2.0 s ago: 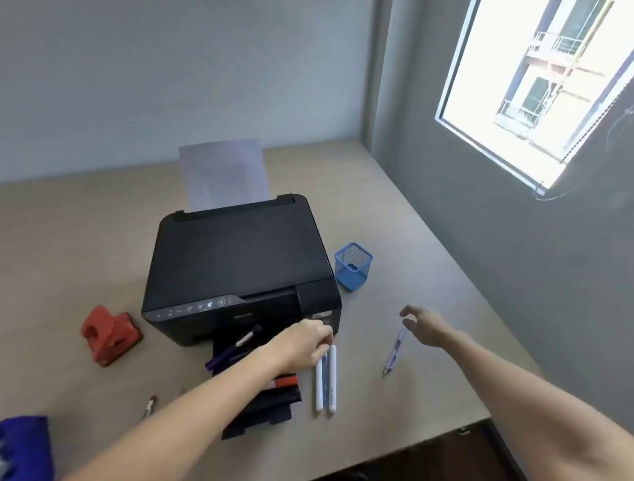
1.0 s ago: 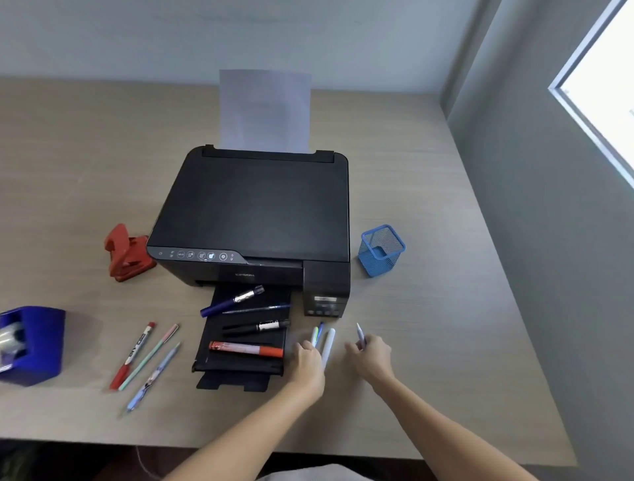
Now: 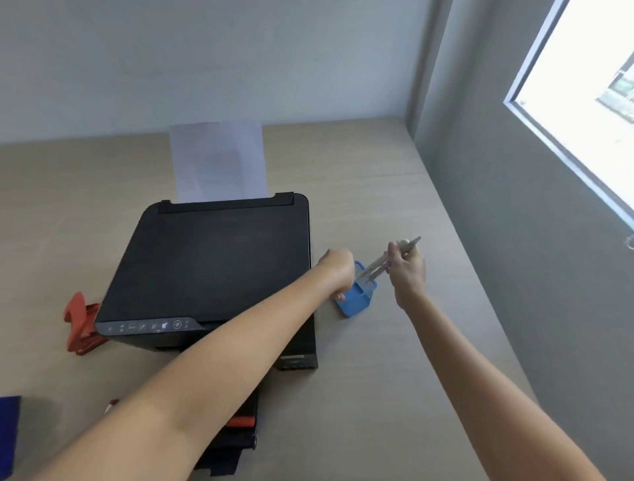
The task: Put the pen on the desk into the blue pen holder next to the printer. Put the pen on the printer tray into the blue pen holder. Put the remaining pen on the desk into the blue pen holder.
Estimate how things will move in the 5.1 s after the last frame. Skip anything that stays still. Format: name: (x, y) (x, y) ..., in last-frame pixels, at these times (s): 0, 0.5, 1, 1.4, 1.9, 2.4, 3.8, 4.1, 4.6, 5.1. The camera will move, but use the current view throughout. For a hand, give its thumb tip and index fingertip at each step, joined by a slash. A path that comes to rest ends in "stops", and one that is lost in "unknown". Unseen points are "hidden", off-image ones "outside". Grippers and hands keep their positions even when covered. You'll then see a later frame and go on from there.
pale purple pen: (388, 260) (367, 284) (370, 286) (370, 286) (370, 286) (370, 286) hidden hidden hidden hidden
blue marker and blue pen: (300, 320) (300, 320) (300, 320) (219, 358) (218, 360) (147, 360) (357, 272) (361, 271) (366, 269) (366, 269)
orange-red marker and black marker: (240, 422) (240, 422) (240, 422) (240, 422) (216, 409) (231, 407) (367, 287) stops
left hand: (349, 281)/(345, 282) (339, 272)/(341, 266) (196, 365)/(199, 373) (197, 378)/(200, 356) (172, 383)/(188, 367) (125, 383)/(112, 398) (347, 264)/(342, 256) (314, 242)/(308, 244) (72, 378)/(68, 386) (88, 420)/(94, 418)
right hand: (391, 243)/(387, 248) (370, 270)/(371, 275) (336, 377)/(333, 380) (243, 397)/(240, 381) (260, 407)/(244, 384) (246, 411)/(257, 402) (385, 273)/(377, 280) (356, 252)/(347, 256) (122, 330)/(118, 330) (130, 440)/(110, 449)

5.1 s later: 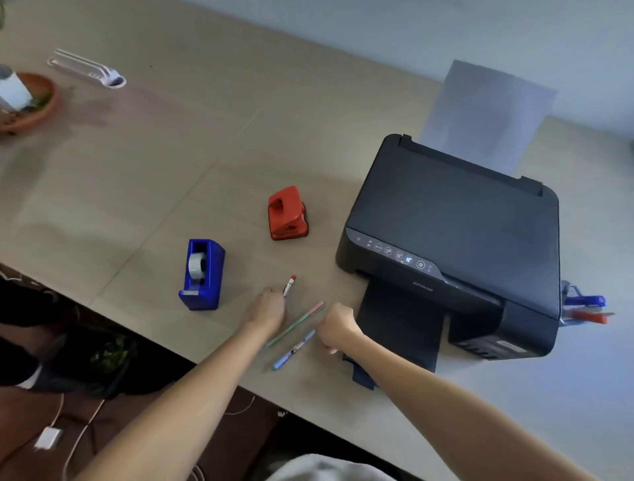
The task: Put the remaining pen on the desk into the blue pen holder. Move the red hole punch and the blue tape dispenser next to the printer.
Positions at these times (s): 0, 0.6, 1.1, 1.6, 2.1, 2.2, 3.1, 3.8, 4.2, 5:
red marker and green pen: (285, 303) (285, 292) (501, 219) hidden hidden hidden (585, 278) hidden hidden hidden
light blue pen: (295, 349) (319, 331) outside (601, 316) hidden hidden hidden hidden hidden hidden
red hole punch: (287, 213) (287, 213) (287, 213) (287, 213) (287, 213) (287, 213) (287, 213) (287, 213) (283, 214) (551, 123)
blue tape dispenser: (202, 274) (202, 274) (202, 274) (202, 274) (202, 274) (202, 274) (202, 274) (213, 264) (217, 276) (385, 236)
left hand: (277, 300)/(275, 299) (269, 306)/(272, 305) (487, 226)/(497, 204) (578, 295)/(575, 292) (573, 301)/(587, 287) (573, 298)/(581, 269) (611, 275)/(608, 265) (226, 268)/(198, 255) (216, 269)/(192, 270) (452, 249)/(417, 241)
right hand: (330, 339)/(327, 340) (338, 299)/(342, 312) outside outside/(623, 321) (593, 320)/(601, 312) (580, 326)/(608, 315) outside (309, 201)/(310, 183) (284, 216)/(292, 213) (569, 134)/(598, 134)

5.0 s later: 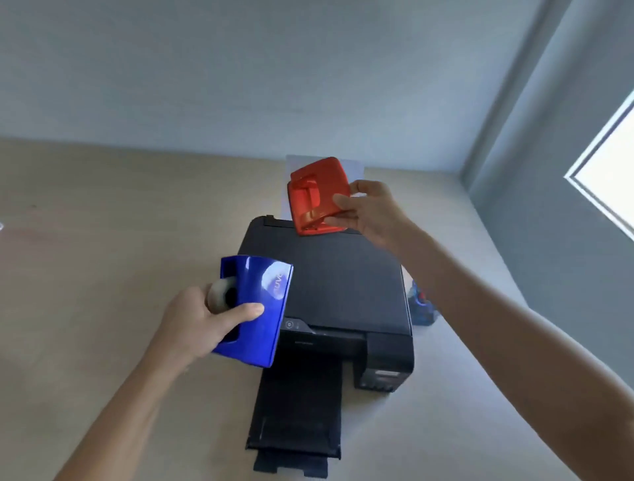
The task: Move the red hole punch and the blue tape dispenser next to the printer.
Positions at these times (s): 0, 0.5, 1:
red hole punch: (319, 196) (528, 270) (480, 309)
blue tape dispenser: (253, 308) (462, 382) (427, 365)
left hand: (263, 311)/(244, 311) (504, 388)/(468, 378) (456, 363)/(429, 345)
right hand: (334, 200)/(345, 198) (539, 272)/(555, 277) (486, 313)/(492, 313)

